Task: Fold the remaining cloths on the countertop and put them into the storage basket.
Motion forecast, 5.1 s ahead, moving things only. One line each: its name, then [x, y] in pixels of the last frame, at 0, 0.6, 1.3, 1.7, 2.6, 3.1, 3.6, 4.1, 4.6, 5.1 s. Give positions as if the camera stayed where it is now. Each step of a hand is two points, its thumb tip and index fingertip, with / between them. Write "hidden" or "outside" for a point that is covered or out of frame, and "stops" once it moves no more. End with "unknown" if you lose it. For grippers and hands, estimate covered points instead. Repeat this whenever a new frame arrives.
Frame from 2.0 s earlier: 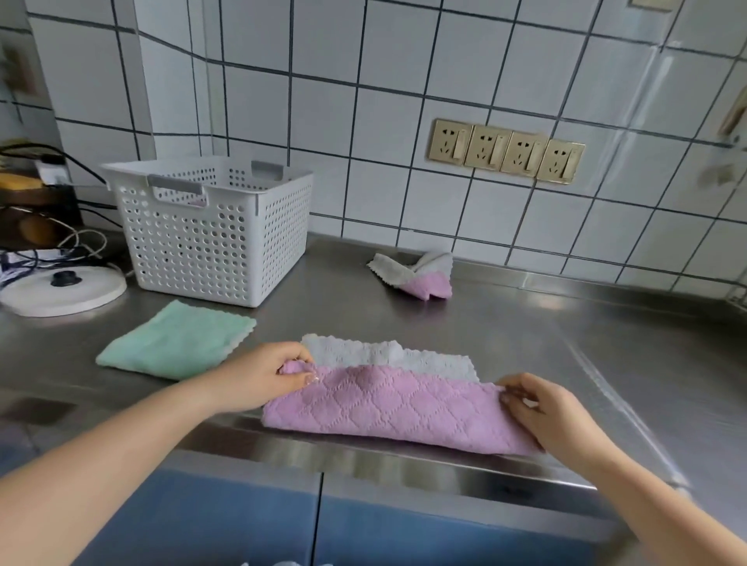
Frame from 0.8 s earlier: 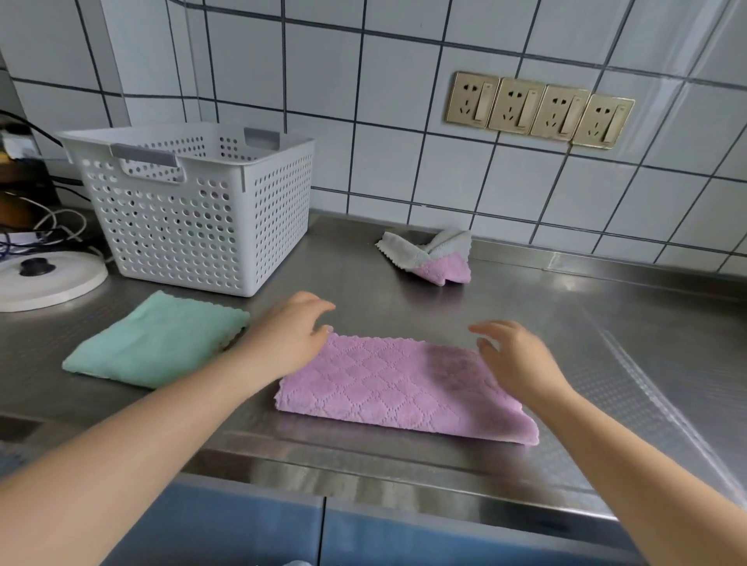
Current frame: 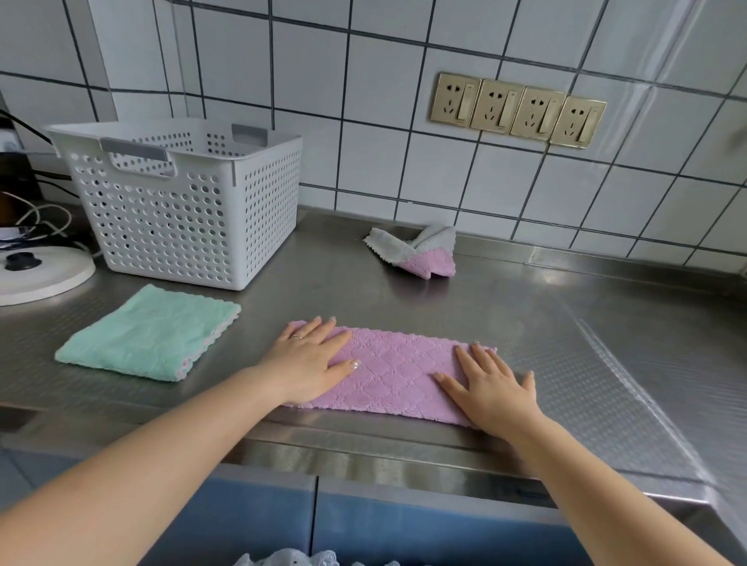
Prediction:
pink and gray cloth: [394, 373] [381, 368] [361, 403] [360, 409] [367, 351] [368, 359] stops
left hand: [360, 362]/[349, 329] [377, 422]/[385, 421] [301, 382]/[325, 373] [282, 452]/[334, 400] [341, 335]/[338, 320] [338, 336]/[333, 314] [324, 326]/[323, 305] [326, 329]/[323, 306] [351, 324]/[358, 316] [367, 349]/[364, 315]
right hand: [435, 370]/[456, 344] [404, 339]/[390, 341] [415, 379]/[403, 367] [425, 484]/[385, 401] [402, 348]/[402, 347] [406, 345]/[413, 338] [405, 336]/[409, 334] [411, 326]/[406, 325] [412, 318]/[405, 316] [374, 344]/[387, 320]

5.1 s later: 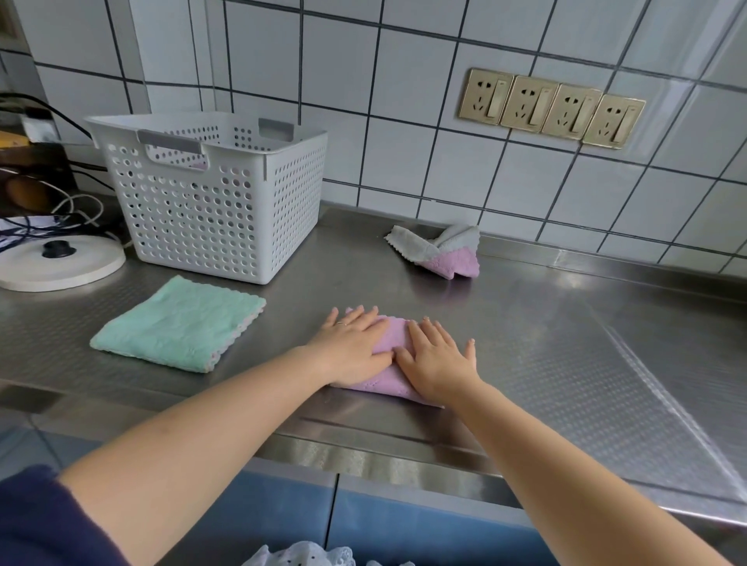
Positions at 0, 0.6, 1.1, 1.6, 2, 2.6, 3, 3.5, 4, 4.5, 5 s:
pink and gray cloth: [394, 356] [388, 356] [352, 340] [192, 299] [179, 311] [197, 313] stops
pink and gray cloth: [439, 251] [439, 251] [439, 251] [439, 251] [439, 251] [439, 251] [439, 251] [439, 251] [438, 247] [447, 246] [463, 271]
left hand: [390, 348]/[388, 313] [342, 339]/[348, 321] [313, 321]/[325, 297] [154, 280]/[171, 255] [142, 293]/[156, 269] [189, 298]/[203, 274] [200, 301]/[211, 276] [350, 279]/[352, 278] [422, 270]/[428, 250] [426, 223]/[427, 227] [370, 191]/[377, 181]
right hand: [398, 343]/[410, 319] [433, 361]/[429, 337] [405, 349]/[397, 330] [252, 299]/[254, 286] [235, 307]/[237, 295] [184, 319]/[218, 291] [209, 315]/[238, 280] [404, 292]/[414, 278] [451, 264]/[447, 266] [491, 212]/[488, 206] [572, 172]/[559, 157]

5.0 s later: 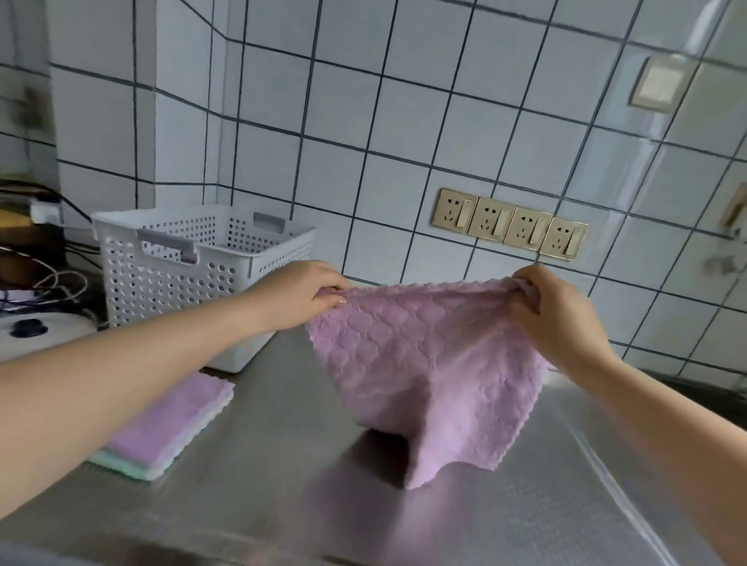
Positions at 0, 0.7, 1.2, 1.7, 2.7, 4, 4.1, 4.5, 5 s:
pink and gray cloth: [430, 373] [425, 360] [428, 325] [393, 502] [394, 466] [400, 472] [398, 469] [398, 480] [367, 516]
left hand: [344, 298]/[351, 288] [357, 259]/[354, 256] [350, 262]/[340, 262] [312, 490]/[295, 469] [321, 405]/[316, 387] [378, 461]/[381, 422] [394, 497]/[399, 477] [380, 519]/[379, 525] [305, 485]/[309, 490]
right hand: [520, 296]/[508, 282] [517, 293]/[520, 297] [525, 305]/[522, 307] [501, 533]/[501, 542] [469, 443]/[479, 445] [436, 452]/[442, 436] [430, 435]/[421, 432] [410, 439]/[405, 438] [404, 506]/[416, 504]

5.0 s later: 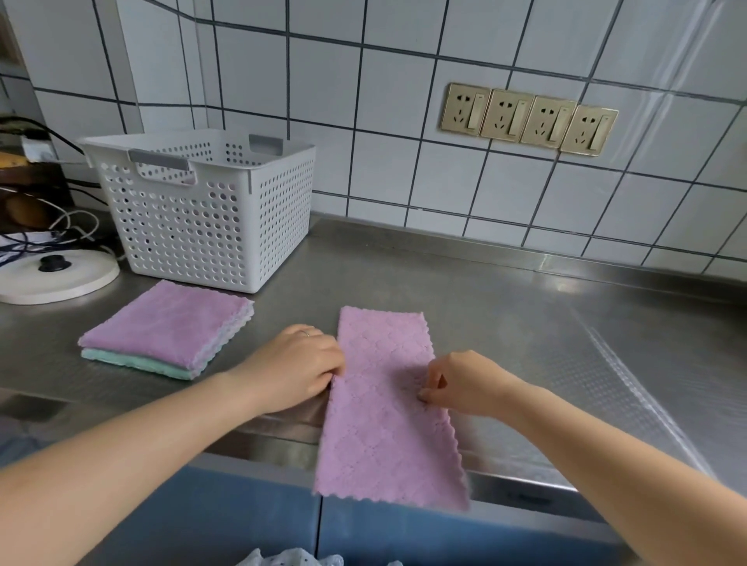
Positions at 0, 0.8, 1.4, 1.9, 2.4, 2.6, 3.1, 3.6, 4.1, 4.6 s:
pink and gray cloth: [388, 400] [387, 423] [390, 351] [391, 358] [390, 358] [390, 359] [391, 355] [401, 363] [392, 363] [392, 363]
left hand: [328, 377]/[332, 382] [317, 432]/[359, 407] [355, 327]/[337, 289] [359, 322]/[349, 299] [356, 321]/[354, 315] [357, 316]/[354, 315] [357, 313]/[352, 313] [405, 352]/[402, 321] [400, 356]/[401, 325] [381, 352]/[372, 312]
right hand: [421, 391]/[432, 390] [439, 474]/[417, 427] [427, 341]/[431, 332] [434, 339]/[437, 329] [428, 341]/[430, 336] [425, 343]/[431, 339] [432, 324]/[432, 332] [430, 325]/[433, 329] [396, 343]/[403, 325] [407, 343]/[420, 321]

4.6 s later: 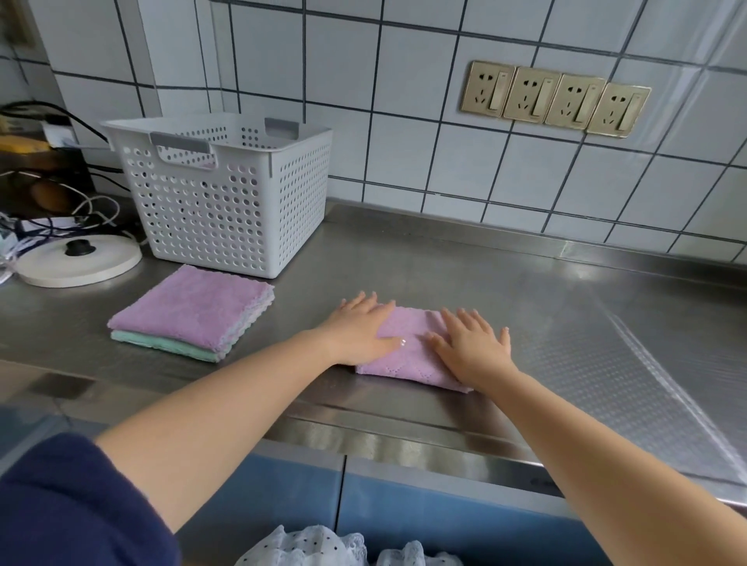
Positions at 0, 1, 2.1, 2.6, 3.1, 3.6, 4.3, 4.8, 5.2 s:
pink and gray cloth: [195, 309] [195, 309] [195, 309] [195, 309] [209, 323] [371, 295] [345, 196] [324, 114] [247, 117]
pink and gray cloth: [413, 347] [245, 285] [189, 308] [198, 304] [215, 288] [374, 256] [403, 160] [323, 63] [247, 75]
mint green cloth: [166, 345] [166, 345] [166, 345] [166, 345] [190, 335] [367, 294] [405, 187] [312, 86] [231, 96]
left hand: [402, 339]/[392, 298] [208, 269]/[228, 241] [198, 277]/[215, 260] [187, 289]/[189, 262] [191, 274]/[205, 275] [352, 255]/[343, 232] [373, 173]/[365, 147] [295, 74]/[291, 51] [224, 84]/[229, 68]
right hand: [429, 329]/[441, 308] [301, 288]/[304, 274] [195, 288]/[205, 264] [211, 295]/[241, 283] [251, 290]/[255, 287] [405, 251]/[402, 259] [437, 171]/[440, 157] [359, 82]/[351, 68] [280, 91]/[282, 83]

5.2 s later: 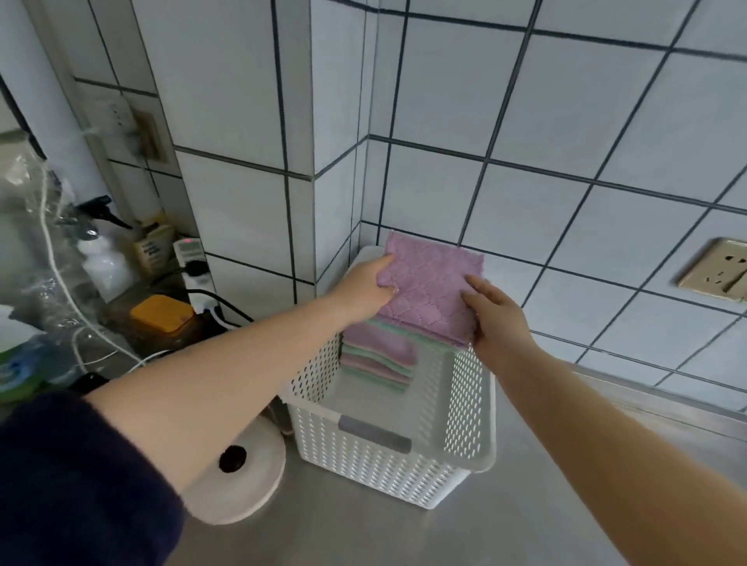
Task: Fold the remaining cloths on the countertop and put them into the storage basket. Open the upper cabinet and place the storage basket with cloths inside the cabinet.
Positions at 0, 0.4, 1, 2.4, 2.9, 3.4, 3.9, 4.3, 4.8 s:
pink and gray cloth: [428, 286] [405, 293] [406, 309] [384, 316] [384, 316] [384, 316] [384, 316] hidden hidden
mint green cloth: [418, 336] [393, 330] [399, 344] [378, 350] [378, 350] [378, 350] [378, 350] hidden hidden
left hand: [396, 288]/[396, 250] [373, 293]/[377, 271] [385, 302]/[385, 278] [401, 295]/[401, 280] [467, 322]/[473, 309] [512, 424]/[525, 410] outside unknown
right hand: [462, 294]/[461, 276] [433, 311]/[429, 290] [424, 324]/[422, 306] [423, 305]/[435, 284] [509, 345]/[520, 321] [576, 470]/[605, 439] unknown

